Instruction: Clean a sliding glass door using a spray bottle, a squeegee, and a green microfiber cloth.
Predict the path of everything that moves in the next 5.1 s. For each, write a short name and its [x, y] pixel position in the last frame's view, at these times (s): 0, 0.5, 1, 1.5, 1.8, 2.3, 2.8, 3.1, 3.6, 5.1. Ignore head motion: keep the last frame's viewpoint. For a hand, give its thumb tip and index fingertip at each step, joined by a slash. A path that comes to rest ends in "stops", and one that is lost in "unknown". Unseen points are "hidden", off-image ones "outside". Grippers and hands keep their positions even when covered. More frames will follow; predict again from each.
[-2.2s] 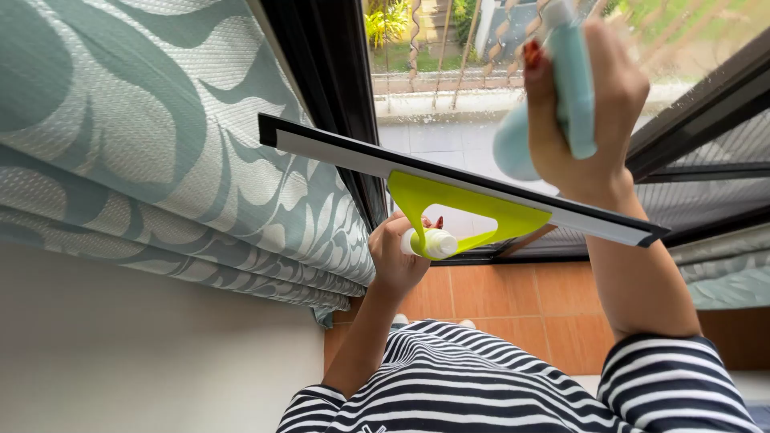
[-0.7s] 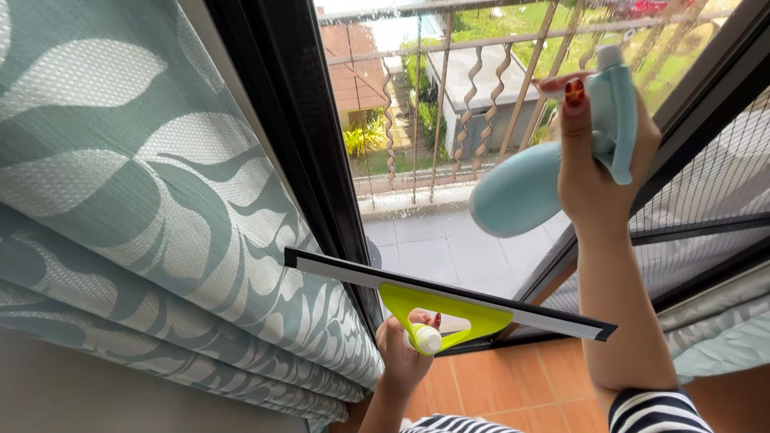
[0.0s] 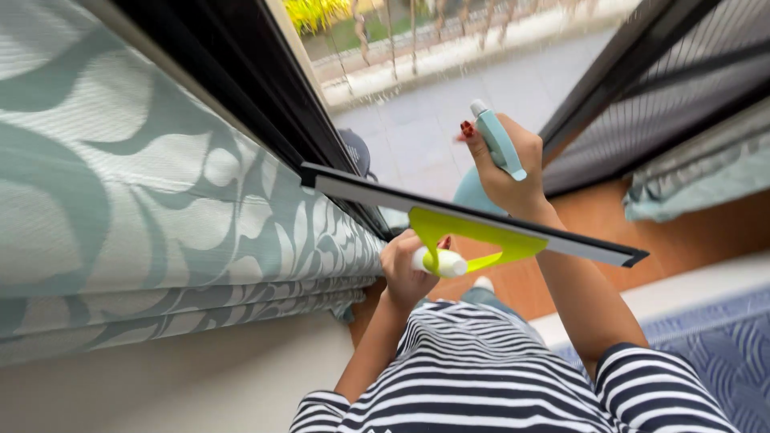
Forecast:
light blue spray bottle: [485, 174] [500, 197] [490, 205] [479, 196] [455, 197] [464, 220] [467, 234] [453, 243] [428, 252] outside
green and white squeegee: [443, 253] [475, 287] [478, 298] [471, 311] [446, 321] [442, 329] [428, 327] [435, 333] [445, 344] [720, 344]
left hand: [449, 241]/[426, 237] [484, 274]/[461, 259] [482, 277]/[457, 275] [473, 292]/[441, 292] [455, 303]/[418, 298] [453, 314]/[417, 299] [441, 314]/[407, 299] [445, 318]/[409, 305] [439, 324]/[413, 312] [695, 377]/[690, 352]
right hand: [468, 128]/[472, 128] [491, 161]/[499, 166] [463, 174]/[475, 160] [467, 160]/[480, 155] [446, 151]/[463, 155] [453, 170]/[466, 171] [457, 187]/[468, 189] [446, 202]/[453, 202] [407, 220]/[417, 218] outside

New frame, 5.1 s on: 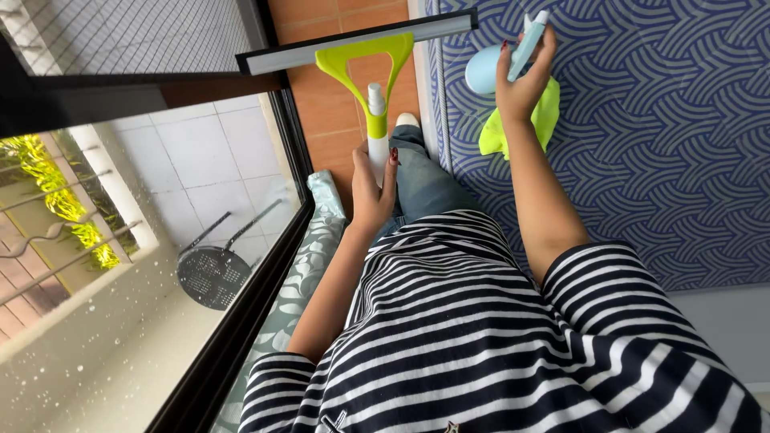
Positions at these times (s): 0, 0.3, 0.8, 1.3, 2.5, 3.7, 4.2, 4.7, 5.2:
light blue spray bottle: [498, 65] [490, 44] [488, 144] stops
green and white squeegee: [377, 114] [398, 56] [430, 19] [334, 54] hidden hidden hidden hidden hidden
left hand: [394, 159]/[377, 143] [419, 106]/[400, 92] [442, 71]/[426, 56] [362, 101]/[336, 90] unknown
right hand: [505, 49]/[546, 23] [495, 48]/[532, 14] [491, 55]/[553, 11] [351, 159]/[368, 77] unknown

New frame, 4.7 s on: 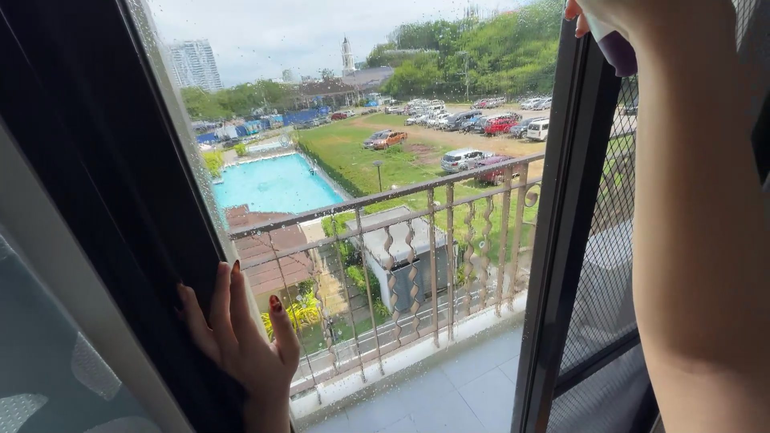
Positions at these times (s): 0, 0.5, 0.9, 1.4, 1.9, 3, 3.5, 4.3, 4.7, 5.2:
green and white squeegee: [605, 30] [728, 149] [748, 234] [684, 299] [603, 355] outside outside outside outside outside
left hand: [271, 303]/[235, 274] [263, 324]/[209, 283] [272, 350]/[221, 300] [286, 369]/[233, 311] [229, 416]/[181, 403] outside outside outside/[212, 427] unknown
right hand: outside/[585, 14] [697, 106]/[682, 121] [691, 206]/[703, 159] [664, 361]/[708, 299] outside/[632, 397] outside outside outside outside outside

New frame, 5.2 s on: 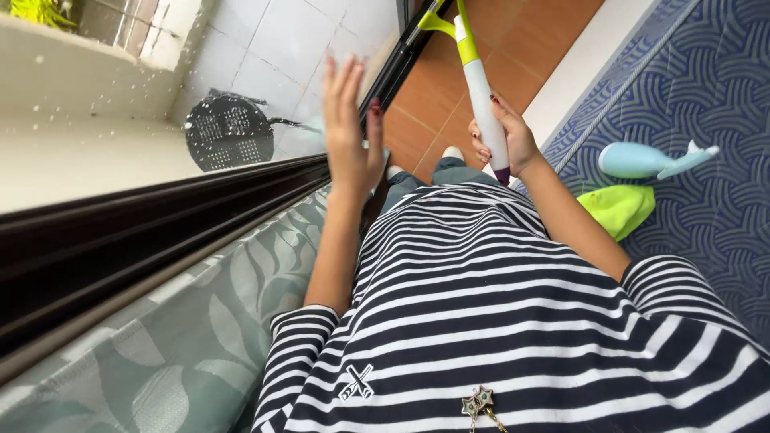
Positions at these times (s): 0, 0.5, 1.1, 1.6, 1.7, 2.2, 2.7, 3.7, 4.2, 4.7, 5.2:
green and white squeegee: [467, 51] [540, 30] [524, 43] [547, 61] [547, 60] [503, 80] [456, 60] [392, 33] outside outside outside
green microfiber cloth: [618, 209] [618, 209] [684, 108] [657, 95] [712, 27] outside [586, 14] [439, 28] outside outside outside
left hand: [377, 103]/[360, 67] [543, 81]/[538, 91] [527, 73]/[524, 88] [541, 90]/[531, 109] [539, 92]/[530, 111] [505, 119]/[504, 123] [462, 105]/[460, 113] [434, 46]/[428, 44] [486, 31]/outside [307, 37]/[244, 16] outside
right hand: [498, 102]/[478, 84] [555, 97]/[563, 66] [643, 101]/[707, 92] [661, 108]/[669, 84] [699, 60]/[715, 25] outside outside [458, 113]/[472, 56] [425, 94]/[445, 36] [485, 6]/outside outside

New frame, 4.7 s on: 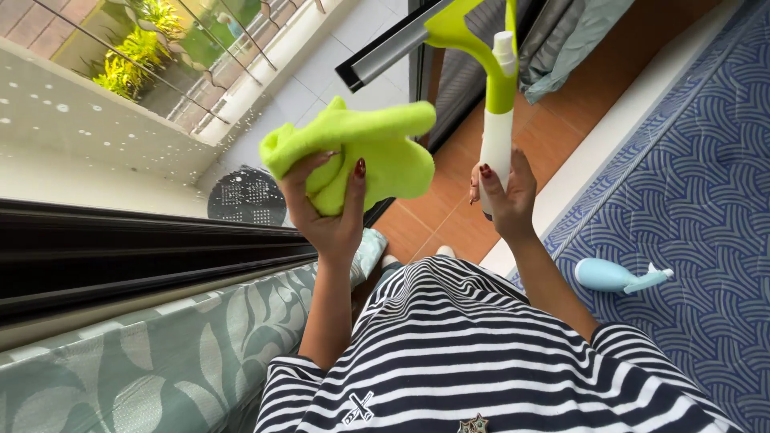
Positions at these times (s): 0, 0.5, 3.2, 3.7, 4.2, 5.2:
green and white squeegee: [500, 90] outside hidden hidden outside outside
green microfiber cloth: [351, 150] [253, 120] [265, 84] [283, 126] [300, 146] [298, 157]
left hand: [359, 167]/[322, 149] [293, 132]/[244, 128] [317, 92]/[282, 91] [330, 132]/[304, 138] [337, 154]/[314, 157] [330, 162]/[307, 162]
right hand: [483, 167]/[485, 145] [468, 104]/[498, 48] unknown

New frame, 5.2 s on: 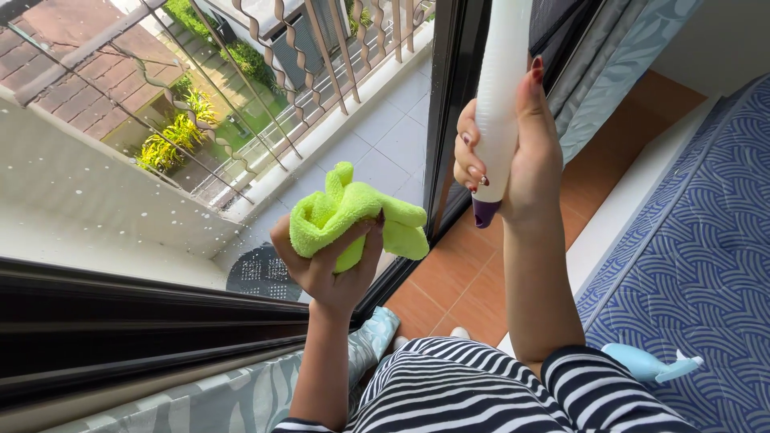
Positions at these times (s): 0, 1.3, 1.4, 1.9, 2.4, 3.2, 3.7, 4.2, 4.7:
green and white squeegee: [505, 54] [461, 67] [460, 67] [417, 125] [403, 214] [442, 256] [464, 234] [420, 151] [415, 208]
green microfiber cloth: [354, 220] [374, 225] [376, 223] [358, 223] [356, 273] [389, 239] [346, 273] [343, 316] [347, 325]
left hand: [377, 224]/[364, 223] [397, 233]/[389, 230] [399, 234]/[391, 230] [367, 229]/[357, 224] [344, 265]/[332, 256] [333, 223]/[355, 220] [269, 263]/[289, 260] [271, 297]/[295, 308] [273, 306]/[300, 317]
right hand: [541, 79]/[479, 100] [476, 105]/[483, 57] [471, 121]/[479, 70] [420, 193]/[433, 153] [428, 265]/[425, 234] [475, 299]/[461, 268] [485, 286]/[482, 253] [437, 207]/[446, 166] [428, 251]/[433, 220]

